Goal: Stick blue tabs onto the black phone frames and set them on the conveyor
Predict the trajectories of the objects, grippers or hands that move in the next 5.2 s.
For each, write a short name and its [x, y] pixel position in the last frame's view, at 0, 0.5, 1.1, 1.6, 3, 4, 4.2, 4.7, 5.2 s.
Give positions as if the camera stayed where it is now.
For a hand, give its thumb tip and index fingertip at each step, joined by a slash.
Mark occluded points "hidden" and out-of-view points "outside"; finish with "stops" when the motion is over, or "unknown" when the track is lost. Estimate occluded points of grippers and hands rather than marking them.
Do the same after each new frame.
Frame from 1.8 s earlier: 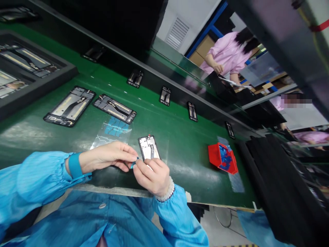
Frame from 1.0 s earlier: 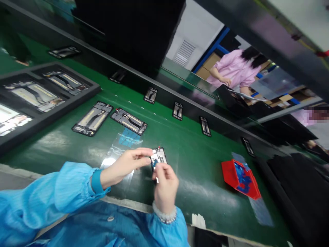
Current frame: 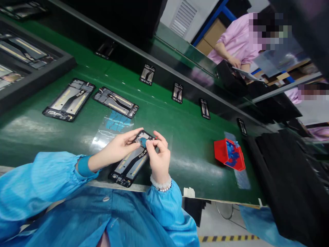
black phone frame: [133, 159] [132, 158] [132, 159] [132, 161] [136, 159] [135, 147] [132, 150] [141, 145] [197, 92]
left hand: [143, 144]/[145, 129] [142, 145]/[144, 129] [144, 146]/[145, 130] [143, 142]/[144, 134] [140, 149]/[143, 129] [140, 139]/[139, 125] [140, 130]/[136, 134] [135, 124]/[137, 123] [133, 139]/[139, 130]
right hand: [147, 141]/[147, 147] [146, 141]/[145, 147] [145, 141]/[144, 147] [145, 143]/[144, 149] [148, 143]/[147, 138] [210, 152]/[206, 150] [252, 141]/[247, 142] [138, 163]/[140, 148] [193, 97]/[194, 99]

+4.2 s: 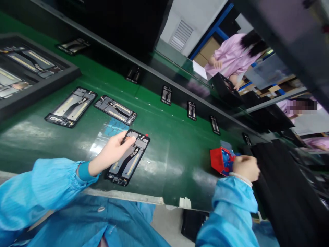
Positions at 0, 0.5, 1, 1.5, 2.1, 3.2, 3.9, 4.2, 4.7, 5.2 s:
black phone frame: [128, 158] [134, 153] [186, 107] [209, 119] stops
black phone frame: [192, 110] [192, 110] [192, 110] [192, 111] [140, 139] [140, 139] [141, 150] [134, 161] stops
small blue tab: hidden hidden hidden hidden hidden [129, 136] [140, 145] [144, 148] [139, 145] [139, 146]
left hand: [136, 138]/[133, 142] [133, 131]/[134, 130] [129, 146]/[136, 137] [115, 121]/[118, 120] [117, 139]/[118, 126] [124, 136]/[129, 135] [137, 144]/[138, 134] [137, 147]/[141, 135] stops
right hand: [243, 150]/[239, 151] [134, 170]/[137, 155] [189, 107]/[190, 108] [188, 120]/[199, 119] [136, 140]/[134, 137] [132, 138]/[131, 138] [136, 163]/[161, 145] [150, 148]/[148, 152] [144, 144]/[143, 149] [143, 145]/[142, 148]

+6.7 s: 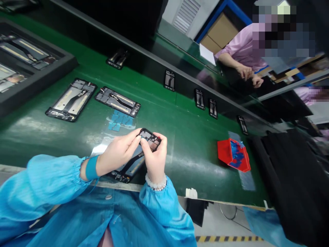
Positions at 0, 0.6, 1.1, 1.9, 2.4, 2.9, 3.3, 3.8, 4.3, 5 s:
black phone frame: [135, 156] [135, 159] [138, 155] [146, 147] [203, 99] stops
black phone frame: [199, 99] [199, 99] [199, 99] [199, 99] [212, 99] [192, 95] [150, 107] stops
black phone frame: [170, 80] [170, 80] [170, 80] [170, 80] [170, 80] [170, 80] [170, 80] [179, 102] [171, 138] [171, 138]
left hand: [139, 137]/[144, 130] [141, 147]/[146, 130] [142, 144]/[146, 129] [141, 128]/[141, 122] unknown
right hand: [142, 139]/[151, 135] [143, 140]/[142, 140] [148, 141]/[145, 143] [157, 156]/[158, 150] [204, 103]/[207, 104] [190, 105]/[198, 102] [162, 100]/[172, 94] [176, 113]/[191, 106] [147, 140]/[150, 131] [131, 136]/[132, 142]

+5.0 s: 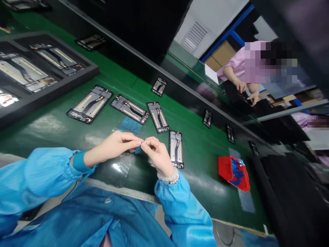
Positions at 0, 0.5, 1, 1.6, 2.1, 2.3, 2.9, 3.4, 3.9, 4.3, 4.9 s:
black phone frame: [176, 150] [176, 150] [163, 155] [149, 163] [148, 164] [147, 164] [147, 166] [147, 165] [149, 168] [148, 167] [146, 167]
small blue tab: [139, 148] [148, 150] [151, 149] [155, 148] [154, 149] [154, 149] [154, 152] [153, 153] [153, 151] [152, 151] hidden
left hand: [140, 142]/[143, 143] [151, 144]/[151, 146] [156, 147]/[153, 137] [153, 152]/[159, 144] [152, 153]/[159, 145] [151, 154]/[158, 145] [153, 149]/[153, 150] [153, 151]/[153, 148] [152, 147]/[156, 146] [152, 149]/[156, 147] [152, 151]/[157, 147]
right hand: [142, 143]/[142, 149] [151, 154]/[148, 155] [157, 168]/[181, 158] [160, 147]/[158, 152] [159, 148]/[157, 153] [159, 148]/[157, 153] [158, 150]/[156, 154] [158, 151]/[164, 149] [158, 152]/[169, 142] [157, 153]/[152, 151] [156, 151]/[155, 149]

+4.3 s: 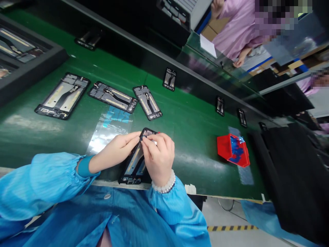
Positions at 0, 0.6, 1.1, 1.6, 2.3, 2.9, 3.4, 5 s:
black phone frame: [138, 157] [135, 158] [133, 164] [132, 164] [134, 161] [139, 156] [136, 152] [185, 89]
small blue tab: [141, 140] hidden hidden hidden hidden [150, 141] hidden hidden
left hand: [140, 139]/[146, 136] [139, 140]/[147, 135] [140, 143]/[148, 144] [139, 143]/[146, 146] [140, 140]/[148, 135] [139, 138]/[143, 135] [137, 131]/[140, 132] [119, 119]/[128, 113]
right hand: [145, 142]/[140, 141] [144, 140]/[143, 138] [144, 144]/[143, 134] [142, 144]/[140, 137] [142, 143]/[139, 143] [162, 143]/[159, 144] [237, 138]/[235, 146] unknown

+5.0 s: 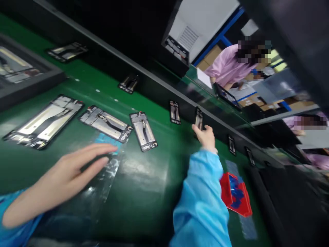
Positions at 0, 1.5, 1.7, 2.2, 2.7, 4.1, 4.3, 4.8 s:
black phone frame: hidden [149, 195] [149, 195] [125, 196] [115, 210] [114, 213] [114, 213] [112, 219]
small blue tab: hidden [113, 188] [114, 196] [122, 188] [129, 183] [125, 185] [124, 185] [121, 190]
left hand: [105, 160]/[118, 150] [108, 185]/[117, 179] [115, 187]/[119, 187] [126, 179]/[131, 159] [126, 192]/[133, 161] [122, 182]/[130, 172] [123, 183]/[130, 172] [121, 189]/[127, 177]

